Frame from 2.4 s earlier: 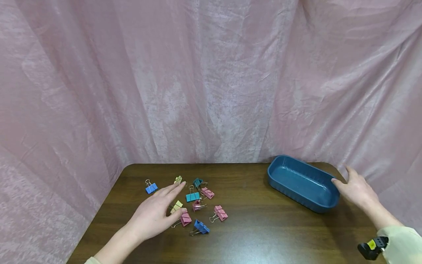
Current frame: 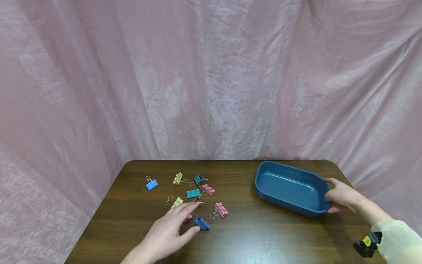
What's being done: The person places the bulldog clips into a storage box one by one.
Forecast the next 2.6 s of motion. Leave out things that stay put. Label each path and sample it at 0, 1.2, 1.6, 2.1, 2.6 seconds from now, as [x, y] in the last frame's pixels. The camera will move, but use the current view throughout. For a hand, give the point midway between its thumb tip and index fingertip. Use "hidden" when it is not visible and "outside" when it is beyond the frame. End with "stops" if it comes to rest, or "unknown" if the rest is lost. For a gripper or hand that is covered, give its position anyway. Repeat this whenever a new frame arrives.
teal plastic storage box: [292, 189] [281, 199] [279, 203] [279, 203] hidden
left hand: [198, 214] [186, 213] [178, 207] [178, 205] unknown
right hand: [323, 189] [310, 196] [308, 199] [307, 199] unknown

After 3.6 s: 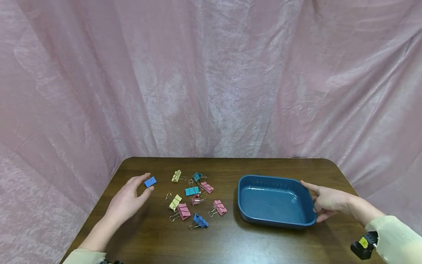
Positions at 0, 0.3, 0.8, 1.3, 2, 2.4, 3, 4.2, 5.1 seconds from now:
left hand: [151, 180] [148, 179] [161, 190] [165, 195] [166, 195] [166, 196] [166, 196] [167, 196] [164, 189]

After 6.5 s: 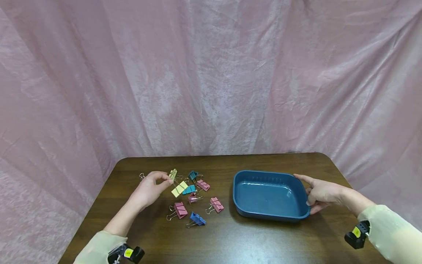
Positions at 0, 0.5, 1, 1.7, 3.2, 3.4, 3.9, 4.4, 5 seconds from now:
yellow bulldog clip: [179, 188] [182, 188] [193, 188] [207, 186] [211, 189] [212, 189] [213, 189] [221, 189] [237, 190]
left hand: [170, 182] [172, 181] [184, 179] [198, 176] [202, 179] [203, 179] [204, 180] [213, 178] [232, 179]

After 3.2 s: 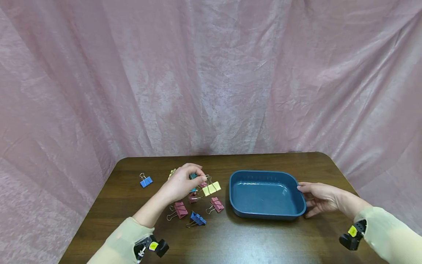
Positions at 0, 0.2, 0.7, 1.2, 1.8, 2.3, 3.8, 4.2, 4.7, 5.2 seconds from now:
yellow bulldog clip: [211, 188] [212, 188] [213, 189] [221, 188] [238, 189] [245, 194] [247, 204] stops
left hand: [203, 179] [203, 179] [204, 180] [213, 178] [232, 179] [242, 185] [245, 190] [238, 187] [226, 180] [212, 177]

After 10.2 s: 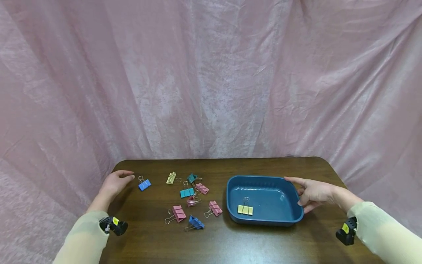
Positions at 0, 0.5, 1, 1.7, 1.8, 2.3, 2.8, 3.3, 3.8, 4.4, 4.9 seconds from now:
light blue bulldog clip: [144, 185] [144, 185] [144, 185] [144, 185] [144, 185] [145, 185] [143, 186] [146, 183] [155, 181] [162, 179] [169, 179]
left hand: [133, 174] [134, 176] [134, 177] [137, 178] [137, 178] [138, 179] [136, 178] [139, 175] [149, 172] [157, 170] [164, 170]

